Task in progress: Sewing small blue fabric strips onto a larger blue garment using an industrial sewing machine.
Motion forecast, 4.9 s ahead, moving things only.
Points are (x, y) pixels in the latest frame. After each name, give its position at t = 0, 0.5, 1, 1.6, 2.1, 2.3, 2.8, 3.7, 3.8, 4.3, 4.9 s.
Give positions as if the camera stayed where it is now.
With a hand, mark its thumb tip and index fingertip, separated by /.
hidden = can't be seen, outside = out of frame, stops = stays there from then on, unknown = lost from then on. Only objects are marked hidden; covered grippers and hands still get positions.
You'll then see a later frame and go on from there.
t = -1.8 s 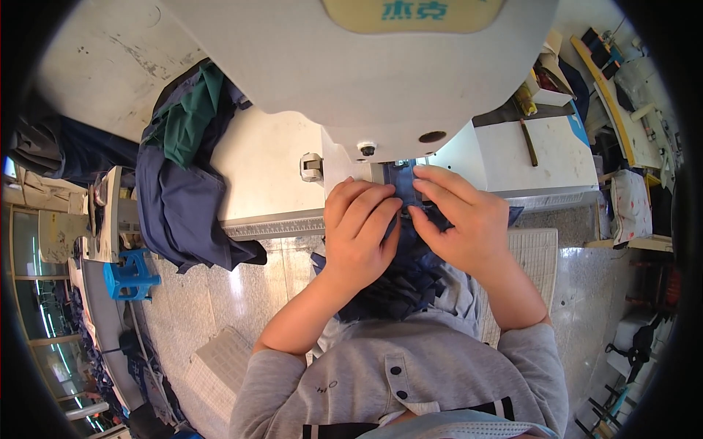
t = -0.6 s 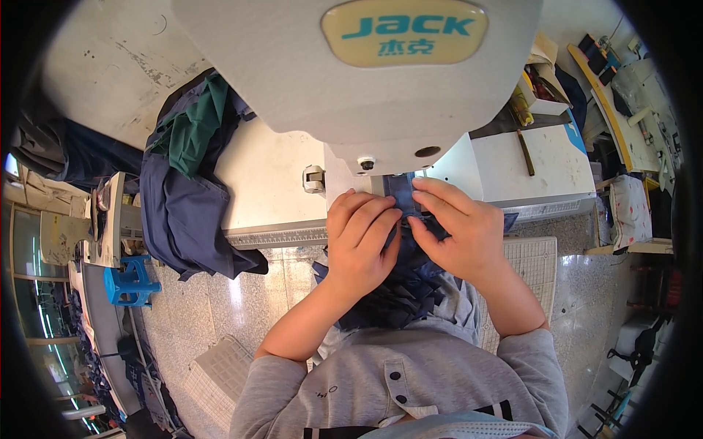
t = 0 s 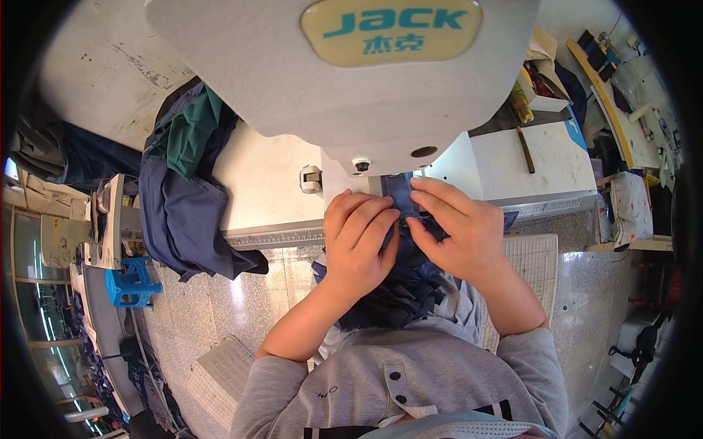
bundle of navy fabric strips: (395, 294) (395, 294) (395, 294) (396, 294) (401, 291) (397, 294) (389, 300) (399, 304) (399, 312) (402, 302) (366, 283)
small blue fabric strip: hidden hidden hidden hidden hidden hidden hidden hidden (422, 247) (385, 252) (305, 310)
left hand: (387, 223)/(393, 212) (391, 226)/(394, 211) (392, 228)/(395, 216) (391, 236)/(396, 227) (394, 229)/(396, 220) (394, 219)/(397, 210) (397, 211)/(400, 197) (383, 261)/(382, 258) (380, 272)/(386, 271) (368, 287)/(386, 275) (285, 337)/(289, 344)
right hand: (412, 221)/(416, 196) (413, 221)/(417, 195) (414, 236)/(427, 208) (413, 260)/(426, 244) (434, 254)/(444, 242) (442, 243)/(453, 235) (435, 237)/(452, 225) (418, 270)/(427, 250) (425, 275)/(433, 259) (434, 299)/(437, 237) (381, 296)/(376, 262)

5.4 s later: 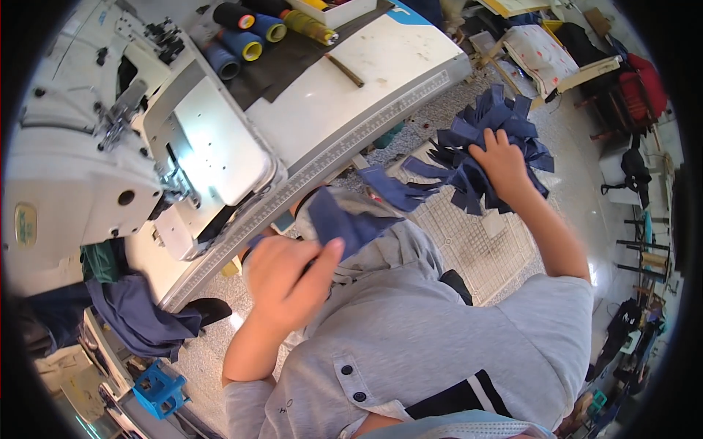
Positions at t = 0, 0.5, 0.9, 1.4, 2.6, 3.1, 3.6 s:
white plastic basket: (208, 428) (208, 428) (208, 428) (208, 428) (208, 428) (208, 428) (299, 425)
bundle of navy fabric strips: (494, 151) (450, 185) (450, 185) (450, 185) hidden hidden hidden
left hand: (329, 259)/(337, 246) (351, 253)/(357, 242) (341, 270)/(337, 257) (313, 282)/(306, 279) (299, 390)/(296, 404) (313, 409)/(312, 424) (315, 417)/(309, 426)
right hand: (481, 169)/(471, 156) (421, 243)/(432, 239) (403, 239)/(377, 213) (325, 259)/(312, 253) (213, 213)/(165, 208) (217, 164)/(171, 160) (196, 194)/(157, 217)

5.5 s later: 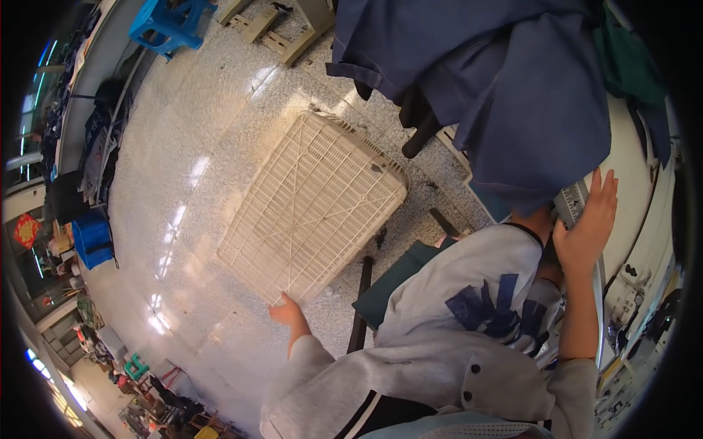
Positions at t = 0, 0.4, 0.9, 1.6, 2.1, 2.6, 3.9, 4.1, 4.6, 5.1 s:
white plastic basket: (312, 209) (317, 205) (320, 196) (304, 180) (292, 171) (240, 215) (337, 194) (365, 206) stops
small blue fabric strip: hidden hidden hidden hidden hidden hidden hidden hidden (479, 260) (502, 319)
left hand: (291, 291)/(275, 296) (273, 286)/(269, 292) (262, 275)/(272, 269) (249, 246)/(254, 241) (250, 253)/(262, 251) (175, 278)/(181, 278) (424, 193)/(427, 186) (417, 187)/(419, 182) (463, 312)/(495, 283) (539, 295)/(531, 296)
right hand: (572, 208)/(597, 163) (575, 207)/(596, 164) (579, 212)/(596, 165) (568, 208)/(588, 163) (566, 204)/(585, 157) (551, 203)/(580, 154) (532, 211)/(575, 163) (534, 282)/(568, 256) (506, 336)/(520, 325) (528, 328)/(533, 316)

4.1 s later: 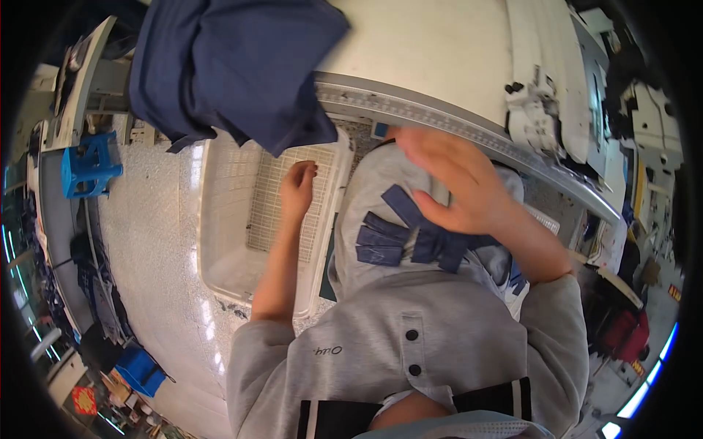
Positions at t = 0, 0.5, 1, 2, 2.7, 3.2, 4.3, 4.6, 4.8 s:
small blue fabric strip: hidden (394, 193) (414, 234) (528, 177) (499, 184) (538, 183) (579, 193) (571, 180) (575, 168)
small blue fabric strip: hidden hidden (435, 222) (556, 249) hidden hidden hidden hidden hidden
left hand: (314, 169)/(316, 164) (419, 244)/(429, 202) (444, 187)/(441, 194) (494, 189)/(501, 168) (494, 223)/(492, 218) (510, 194)/(517, 190) (537, 223)/(556, 193) (533, 207)/(556, 179) (543, 191)/(573, 186)
right hand: (417, 181)/(411, 136) (487, 241)/(494, 222) (498, 221)/(494, 207) (581, 246)/(559, 239) (510, 225)/(524, 235) (534, 214)/(552, 205) (565, 220)/(585, 213) (563, 213)/(585, 203) (563, 203)/(585, 191)

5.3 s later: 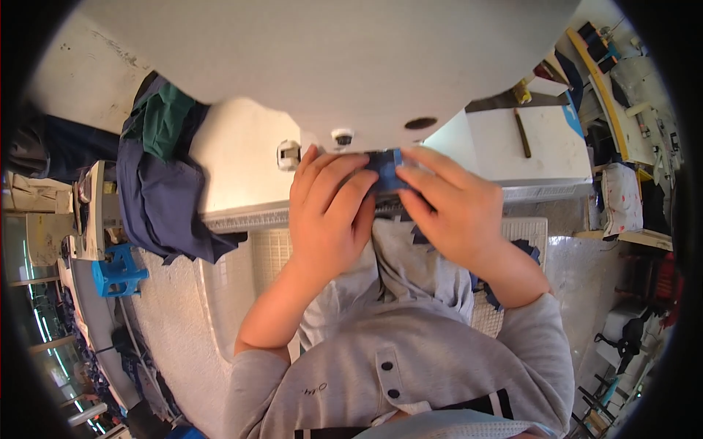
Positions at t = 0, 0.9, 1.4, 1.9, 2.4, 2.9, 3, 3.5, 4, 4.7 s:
small blue fabric strip: (386, 169) (383, 165) (383, 165) (387, 166) (386, 167) (387, 170) (386, 171) (386, 175) (387, 177) (389, 184)

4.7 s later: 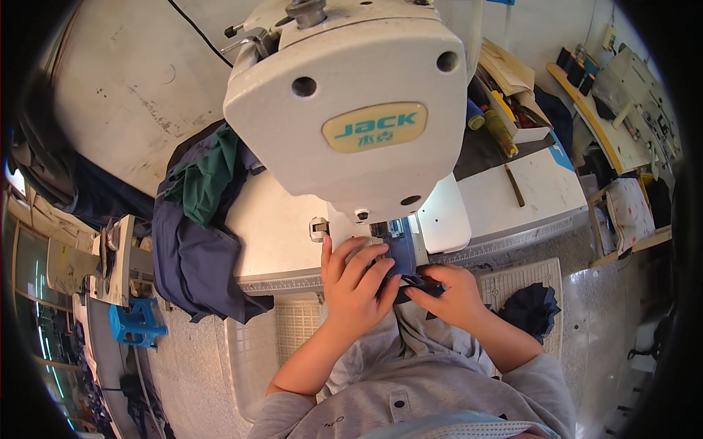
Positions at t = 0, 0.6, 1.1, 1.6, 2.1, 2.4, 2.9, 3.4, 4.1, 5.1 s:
small blue fabric strip: (401, 250) (402, 241) (402, 237) (398, 234) (359, 237) (339, 237) stops
small blue fabric strip: (424, 285) (436, 268) (449, 236) (443, 233) (407, 244) (399, 240) (395, 234) (397, 238) stops
left hand: (391, 275)/(388, 264) (389, 266)/(390, 254) (388, 256)/(391, 247) (393, 258)/(398, 245) (382, 275)/(382, 282) (386, 268)/(392, 255) stops
right hand: (410, 294)/(416, 274) (442, 283)/(445, 264) (440, 271)/(440, 249) (434, 272)/(437, 258) (420, 277)/(420, 265) (413, 264)/(412, 249) (411, 259)/(412, 243) stops

